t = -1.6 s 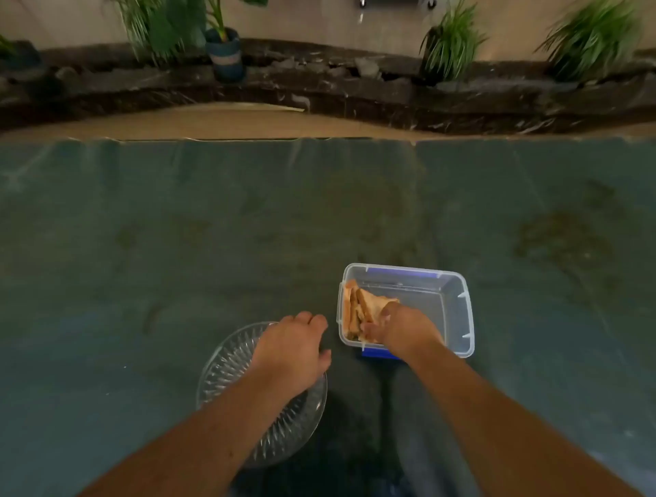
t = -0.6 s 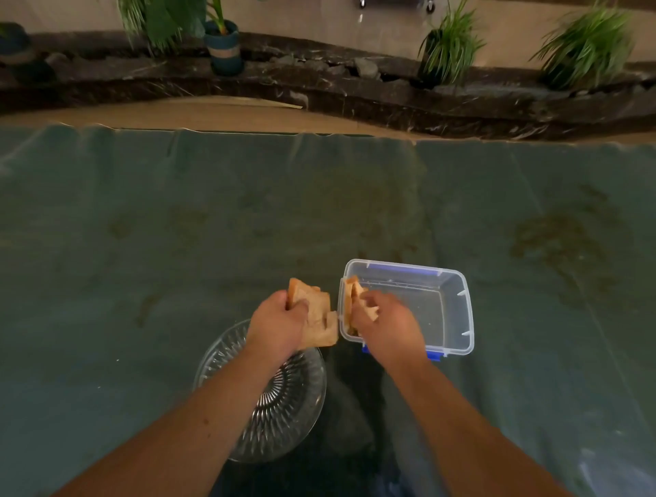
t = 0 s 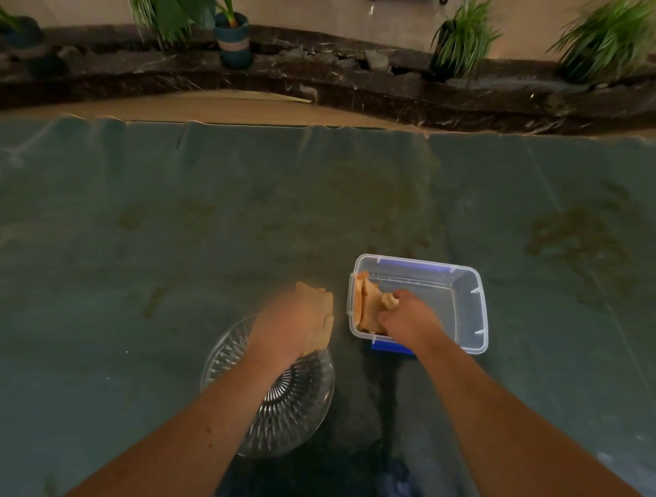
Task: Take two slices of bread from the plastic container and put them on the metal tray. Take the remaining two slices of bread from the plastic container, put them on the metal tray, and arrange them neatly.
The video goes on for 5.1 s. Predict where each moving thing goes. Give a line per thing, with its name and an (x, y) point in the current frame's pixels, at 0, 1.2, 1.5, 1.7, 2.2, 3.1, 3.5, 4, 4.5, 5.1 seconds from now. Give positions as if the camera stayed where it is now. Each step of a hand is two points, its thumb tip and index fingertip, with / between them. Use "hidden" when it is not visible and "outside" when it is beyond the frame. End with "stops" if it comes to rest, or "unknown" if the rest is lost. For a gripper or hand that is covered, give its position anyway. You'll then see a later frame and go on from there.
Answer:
slice of bread: (313, 319) (236, 356) (238, 353) (236, 349) (237, 347) (238, 341) stops
slice of bread: (385, 304) (297, 350) (290, 350) (297, 347) (298, 345) (303, 345) stops
slice of bread: (359, 299) (359, 299) (359, 299) (359, 299) (359, 299) (359, 299) (365, 287) (378, 309) (378, 301) (383, 313)
slice of bread: (371, 307) (371, 307) (371, 307) (371, 307) (371, 307) (372, 300) (377, 298) (391, 303) (386, 301) (401, 305)
left hand: (307, 303)/(301, 320) (225, 350)/(212, 341) (239, 369)/(230, 335) (252, 400)/(254, 369) (264, 391)/(262, 360) (355, 307)/(343, 281) (370, 308)/(365, 293) (379, 318)/(375, 279) (374, 307)/(375, 281) (373, 320)/(376, 286)
right hand: (381, 306)/(388, 306) (308, 345)/(310, 332) (297, 359)/(296, 325) (288, 384)/(279, 351) (290, 382)/(281, 349) (354, 324)/(356, 310) (356, 316)/(356, 305) (381, 311)/(384, 298) (368, 317)/(377, 296) (408, 315)/(408, 305)

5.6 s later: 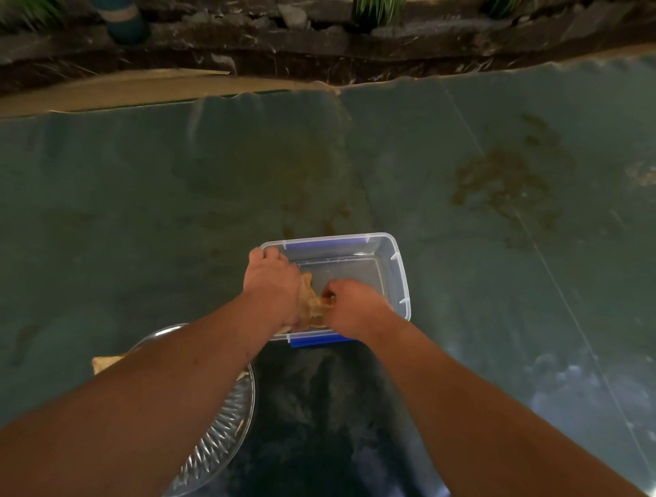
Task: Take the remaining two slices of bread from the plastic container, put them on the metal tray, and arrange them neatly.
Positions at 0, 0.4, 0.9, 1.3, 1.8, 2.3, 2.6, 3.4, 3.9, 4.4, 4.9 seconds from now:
slice of bread: (107, 364) (107, 364) (107, 364) (107, 364) (107, 364) (107, 364) (107, 364) (107, 364) (107, 364) (134, 389) (135, 378)
slice of bread: (306, 302) (300, 300) (174, 325) (142, 405) (152, 409) (170, 405) (173, 406) (157, 446) (161, 443) stops
slice of bread: (322, 306) (331, 289) (238, 311) (211, 383) (213, 383) (204, 391) (207, 393) (225, 425) stops
left hand: (303, 314)/(286, 278) (301, 285)/(303, 272) (146, 332)/(140, 320) (110, 412)/(107, 397) (131, 418)/(94, 386) (166, 436)/(153, 369) (170, 434)/(153, 369) (160, 426)/(170, 400) (147, 399)/(137, 382) (138, 370)/(119, 347) (139, 356)/(117, 355)
right hand: (317, 308)/(322, 305) (329, 281)/(328, 287) (224, 302)/(234, 296) (189, 380)/(211, 349) (206, 383)/(221, 342) (181, 422)/(181, 360) (190, 424)/(194, 364) (203, 401)/(186, 397) (182, 386)/(184, 376) (222, 357)/(207, 325) (226, 344)/(213, 321)

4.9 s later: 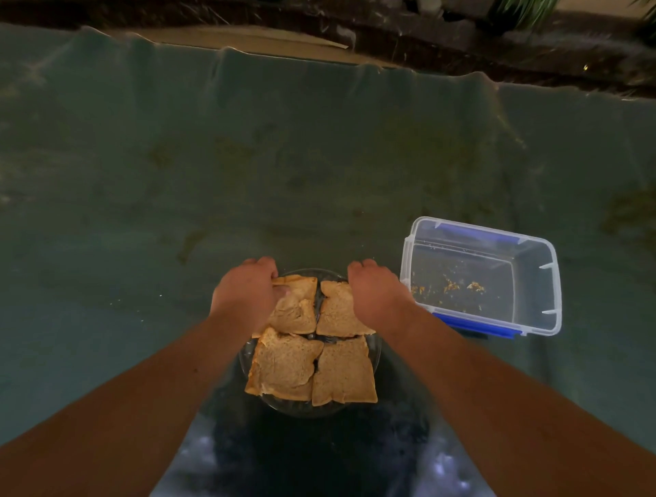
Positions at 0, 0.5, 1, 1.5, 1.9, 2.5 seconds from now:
left hand: (290, 287)/(274, 279) (288, 280)/(281, 271) (309, 365)/(301, 315) (306, 373)/(302, 345) (305, 374)/(297, 327) (304, 376)/(297, 324)
right hand: (364, 300)/(354, 276) (366, 297)/(356, 271) (320, 356)/(329, 309) (325, 381)/(326, 356) (328, 353)/(334, 317) (326, 359)/(331, 321)

